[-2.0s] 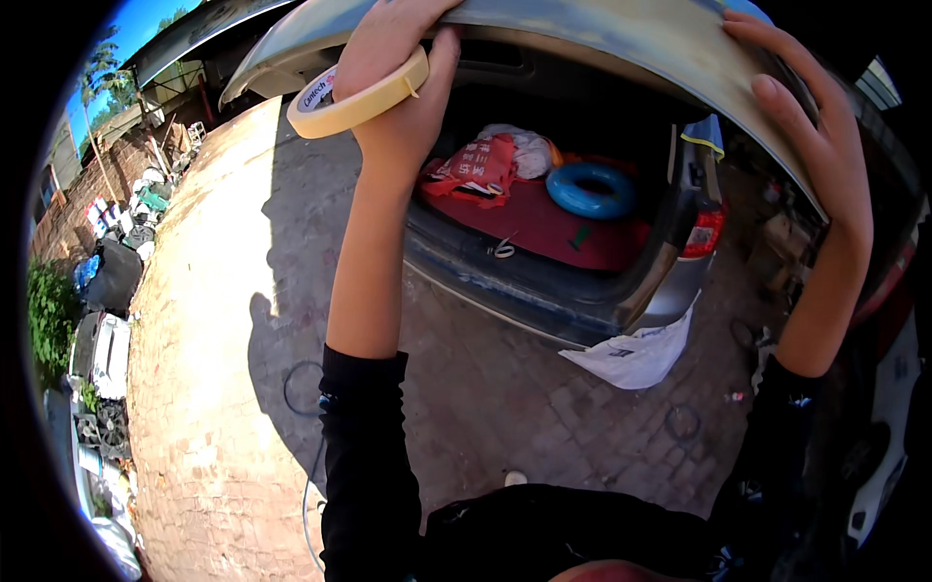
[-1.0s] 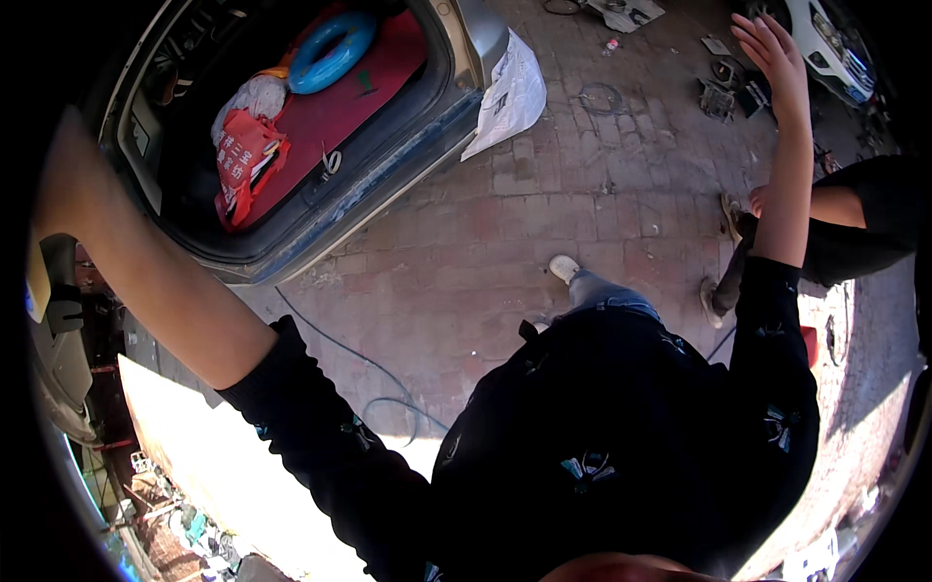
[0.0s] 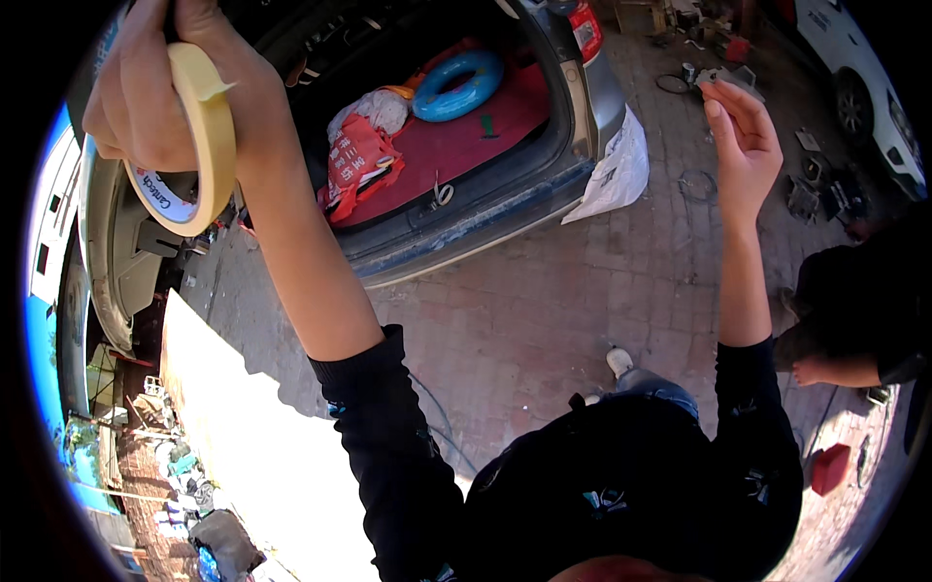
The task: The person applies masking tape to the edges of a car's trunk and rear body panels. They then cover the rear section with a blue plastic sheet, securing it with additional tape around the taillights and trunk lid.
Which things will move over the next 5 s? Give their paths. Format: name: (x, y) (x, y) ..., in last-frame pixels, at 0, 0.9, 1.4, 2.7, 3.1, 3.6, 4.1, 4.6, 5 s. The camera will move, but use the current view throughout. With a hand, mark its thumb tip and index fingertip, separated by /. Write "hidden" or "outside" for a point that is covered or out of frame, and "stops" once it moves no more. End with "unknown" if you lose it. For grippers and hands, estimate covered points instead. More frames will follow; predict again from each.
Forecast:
roll of masking tape: (181, 143) (185, 133) (186, 131) (181, 139) (176, 138) (173, 141) (172, 135) (165, 136) (161, 145)

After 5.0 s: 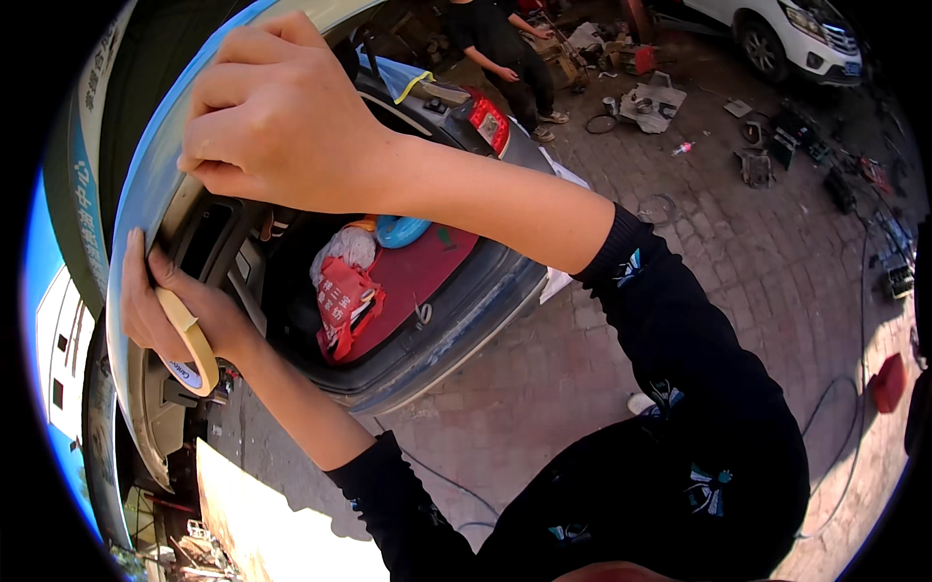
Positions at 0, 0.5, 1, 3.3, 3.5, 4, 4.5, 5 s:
roll of masking tape: (186, 343) (187, 342) (182, 343) (153, 389) (161, 376) (176, 345) (173, 339) (174, 337)
car trunk lid: (157, 204) (162, 210) (165, 198) (207, 148) (208, 139) (231, 149) (231, 129) (223, 130)
folded sandpaper sheet: hidden hidden hidden (643, 57) (643, 57) (658, 118) (666, 159) (468, 39)
left hand: (149, 243)/(135, 231) (150, 249)/(135, 237) (143, 245)/(130, 233) (125, 311)/(122, 308) (120, 293)/(114, 295) (137, 253)/(122, 239) (135, 249)/(121, 235) (147, 234)/(132, 222)
right hand: (200, 160)/(217, 157) (192, 174)/(211, 170) (208, 156)/(215, 159) (644, 86)/(667, 76) (645, 100)/(664, 80) (660, 100)/(660, 94) (676, 166)/(673, 156) (489, 36)/(498, 12)

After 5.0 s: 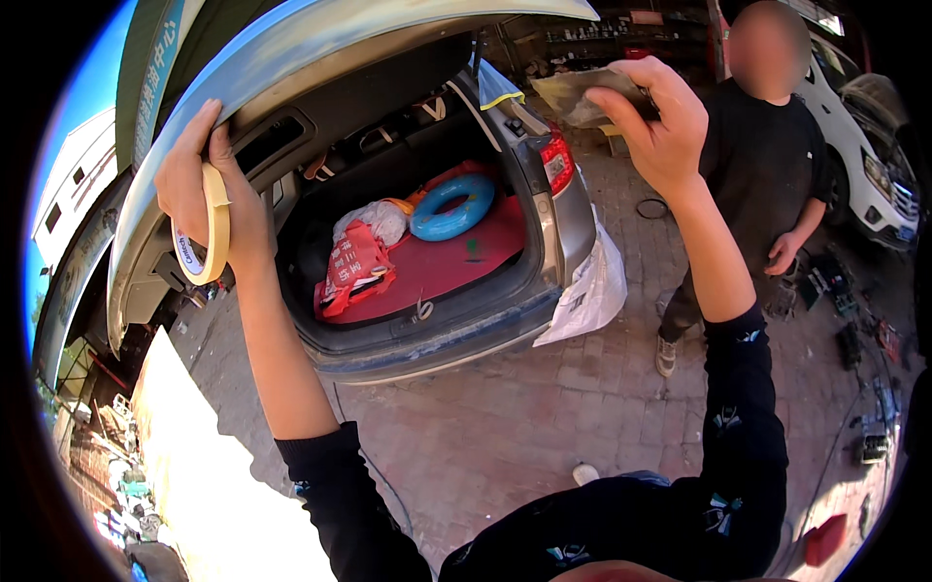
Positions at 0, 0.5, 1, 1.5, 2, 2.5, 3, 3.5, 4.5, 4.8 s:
roll of masking tape: (204, 224) (206, 218) (206, 217) (203, 213) (201, 215) (213, 195) (196, 216) (178, 247) (202, 202) (198, 200)
car trunk lid: (335, 65) (331, 63) (343, 58) (343, 52) (335, 55) (358, 37) (334, 54) (267, 110) (281, 100) (287, 100)
folded sandpaper sheet: (585, 96) (540, 22) (586, 19) (555, 26) (626, 71) (602, 23) (577, 31) (457, 53) (361, 54) (351, 56)
left hand: (224, 121)/(215, 102) (224, 115)/(219, 97) (221, 115)/(214, 99) (220, 113)/(214, 94) (223, 111)/(216, 95) (219, 110)/(214, 90) (216, 111)/(209, 92) (210, 116)/(205, 100) (221, 104)/(209, 92) (217, 103)/(207, 93)
right hand: (597, 94)/(613, 76) (548, 9)/outside (576, 12)/(620, 1) (540, 8)/outside (577, 30)/(608, 15) (509, 18)/outside (499, 22)/outside (386, 34)/outside (287, 67)/(281, 14) (276, 72)/(269, 21)

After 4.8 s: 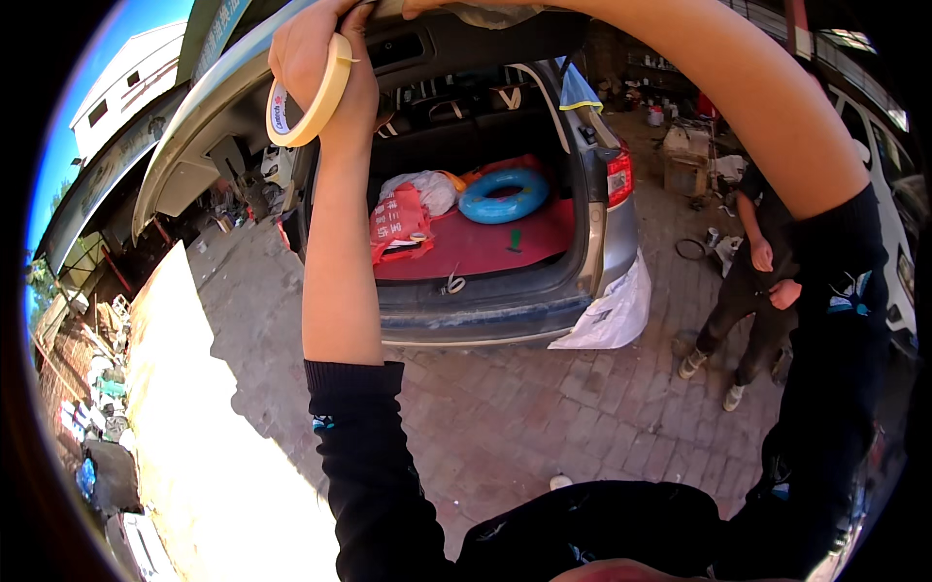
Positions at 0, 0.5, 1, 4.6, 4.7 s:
roll of masking tape: (309, 92) (312, 92) (316, 87) (155, 194) (155, 196)
car trunk lid: (430, 32) (423, 34) (430, 32) (279, 60) (277, 62)
folded sandpaper sheet: (495, 16) (528, 14) (534, 11) (492, 42) (490, 44)
left hand: (360, 10)/outside (368, 6)/outside (363, 4)/outside (165, 123)/(159, 114) (166, 123)/(160, 116)
right hand: (432, 2)/outside outside outside outside outside

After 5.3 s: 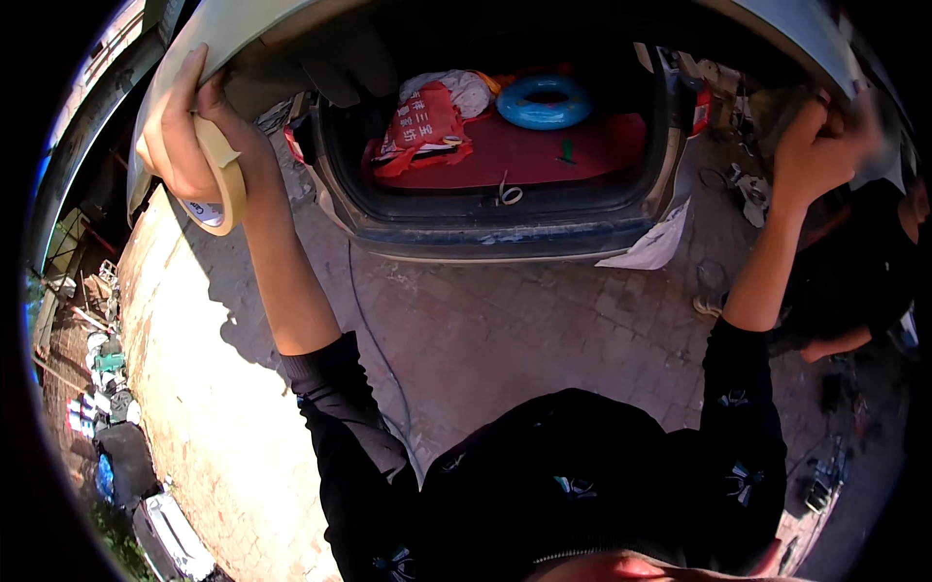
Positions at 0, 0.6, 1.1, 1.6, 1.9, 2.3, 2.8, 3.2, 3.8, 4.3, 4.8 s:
roll of masking tape: (214, 178) (403, 299) (421, 284) (439, 272) (467, 286) (485, 286) (500, 271) (539, 240) (536, 178) (525, 185) (469, 314)
car trunk lid: (437, 15) (506, 188) (590, 151) (558, 138) (529, 157) (525, 148) (514, 95) (581, 14) outside (600, 5) (559, 102)
folded sandpaper sheet: (786, 119) (662, 278) (712, 265) (697, 249) (666, 257) (633, 280) (645, 267) (640, 261) (636, 266) (634, 266) (611, 265)
scissors: (508, 192) (508, 192) (508, 192) hidden hidden hidden hidden hidden (494, 176) (492, 195) hidden
left hand: (203, 75)/(196, 57) (393, 254)/(395, 254) (420, 211)/(425, 205) (438, 227)/(432, 217) (470, 245)/(472, 246) (486, 247)/(494, 251) (494, 240)/(497, 234) (534, 225)/(529, 222) (537, 182)/(535, 179) (527, 187)/(524, 187) (467, 288)/(452, 285)
right hand: (815, 91)/(849, 87) (678, 258)/(702, 233) (700, 213)/(693, 211) (669, 214)/(675, 226) (646, 229)/(646, 243) (619, 233)/(602, 261) (640, 217)/(610, 244) (637, 217)/(619, 240) (636, 219)/(621, 242) (629, 219)/(616, 241) (635, 235)/(616, 259)

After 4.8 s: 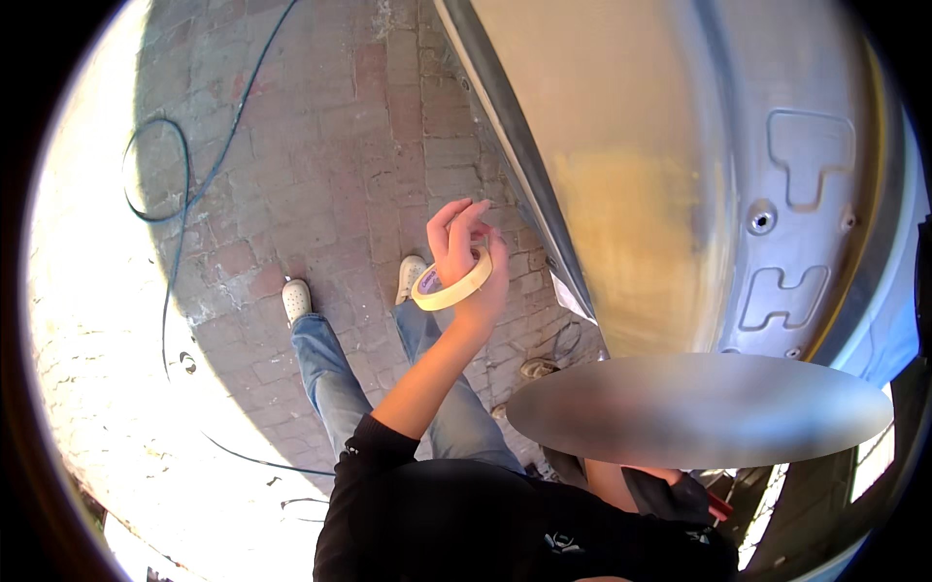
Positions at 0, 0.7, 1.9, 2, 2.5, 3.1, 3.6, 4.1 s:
roll of masking tape: (453, 279) (744, 233) (649, 186) (647, 185) (633, 154) (587, 304) (581, 367) (587, 394)
car trunk lid: (757, 218) (728, 194) (716, 155) (712, 152) (691, 121) (758, 150) stops
folded sandpaper sheet: (625, 415) (612, 379) (621, 307) (611, 301) (562, 296) (557, 315) (566, 433) (557, 430)
left hand: (490, 232)/(483, 205) (788, 241)/(765, 202) (683, 190)/(686, 161) (678, 191)/(683, 162) (659, 167)/(656, 147) (589, 332)/(573, 318) (565, 402)/(548, 397) (581, 412)/(569, 405)
right hand: (644, 379)/(612, 371) (651, 336)/(614, 353) (638, 291)/(612, 295) (627, 286)/(603, 291) (605, 263)/(571, 260) (599, 304)/(574, 290) (590, 426)/(585, 412) (569, 433)/(569, 423)

